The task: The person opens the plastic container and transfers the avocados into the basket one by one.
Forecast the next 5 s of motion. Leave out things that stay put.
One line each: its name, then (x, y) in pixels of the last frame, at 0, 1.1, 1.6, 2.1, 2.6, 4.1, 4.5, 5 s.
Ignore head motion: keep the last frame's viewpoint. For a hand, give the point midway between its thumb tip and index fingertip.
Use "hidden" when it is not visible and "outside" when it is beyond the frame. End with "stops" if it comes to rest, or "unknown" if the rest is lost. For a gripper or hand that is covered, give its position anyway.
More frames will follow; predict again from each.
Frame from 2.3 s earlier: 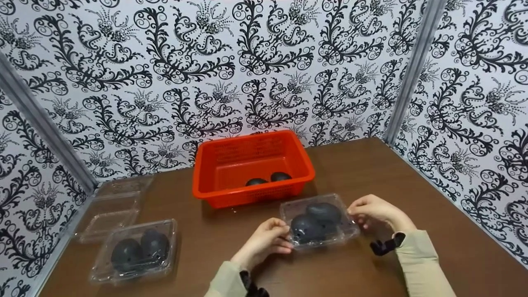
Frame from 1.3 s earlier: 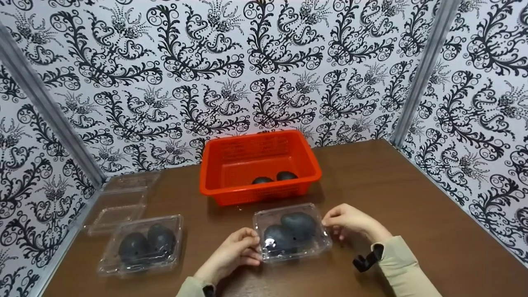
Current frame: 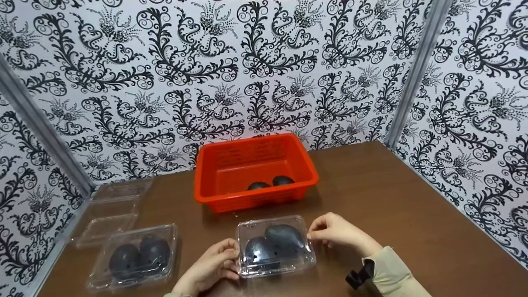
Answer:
right hand: (310, 240) (282, 256) (266, 267) (267, 263) (264, 262) (263, 254) (264, 257) (264, 262)

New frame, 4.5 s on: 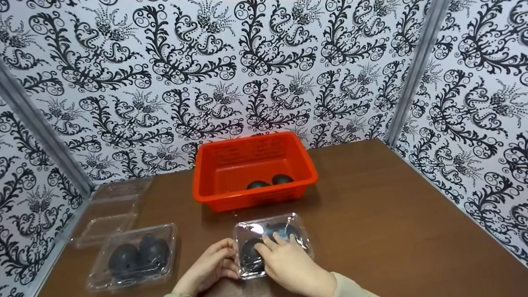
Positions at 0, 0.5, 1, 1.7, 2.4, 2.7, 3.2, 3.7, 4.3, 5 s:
right hand: (263, 256) (263, 261) (284, 252) (282, 250) (281, 247) (280, 246) (283, 251) (284, 253) (285, 252) (286, 237)

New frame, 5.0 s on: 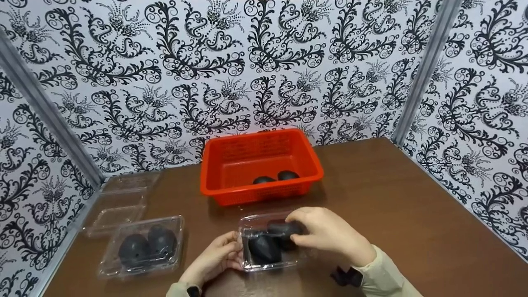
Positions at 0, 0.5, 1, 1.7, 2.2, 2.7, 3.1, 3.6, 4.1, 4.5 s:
clear plastic clamshell container: (275, 240) (276, 239) (275, 232) (277, 230) (282, 228) (285, 229) (291, 229) (294, 232) (291, 236) (288, 237)
dark avocado: (284, 233) (284, 233) (284, 233) (288, 240) (293, 242) (293, 248) (293, 251) (286, 254) (276, 256) (271, 253)
left hand: (244, 249) (243, 248) (241, 248) (244, 242) (235, 234) (247, 257) (252, 263) (247, 254) (238, 245) (235, 240)
right hand: (292, 232) (290, 210) (290, 196) (295, 192) (304, 188) (316, 188) (326, 194) (336, 206) (344, 224) (342, 233)

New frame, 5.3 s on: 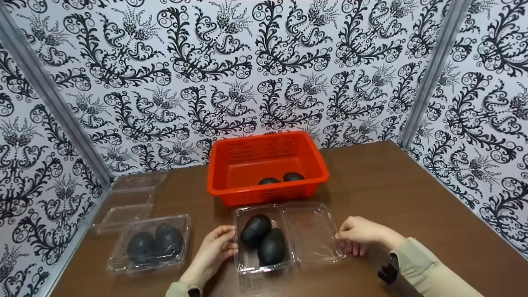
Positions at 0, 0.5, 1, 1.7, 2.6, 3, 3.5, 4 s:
clear plastic clamshell container: (288, 237) (287, 237) (285, 236) (282, 233) (278, 234) stops
dark avocado: (272, 247) (269, 244) (269, 244) (269, 244) (266, 243) (266, 246) (263, 244) (261, 242)
right hand: (341, 244) (342, 244) (338, 240) (333, 236) (267, 245) (264, 254) (262, 246) (260, 248)

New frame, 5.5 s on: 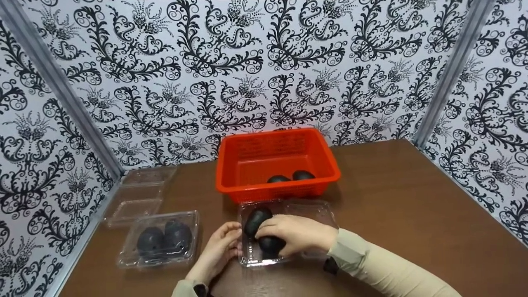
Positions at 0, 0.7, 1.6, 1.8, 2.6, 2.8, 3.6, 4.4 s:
dark avocado: (272, 242) (271, 239) (272, 234) (273, 233) (278, 225) (278, 221) (281, 204) (282, 185)
right hand: (269, 249) (269, 246) (271, 242) (272, 240) (274, 232) (274, 228) (276, 212) (278, 191)

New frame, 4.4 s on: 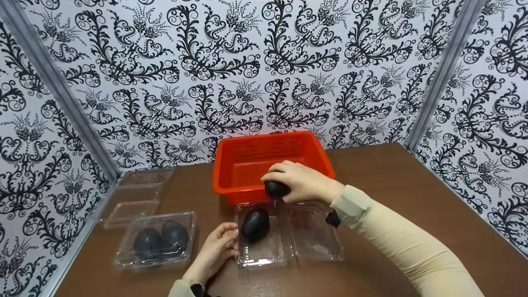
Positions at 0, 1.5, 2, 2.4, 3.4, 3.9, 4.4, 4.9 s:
dark avocado: (278, 186) (277, 163) (277, 165) (278, 168) (281, 172) stops
right hand: (274, 192) (275, 167) (277, 169) (277, 172) (281, 175) stops

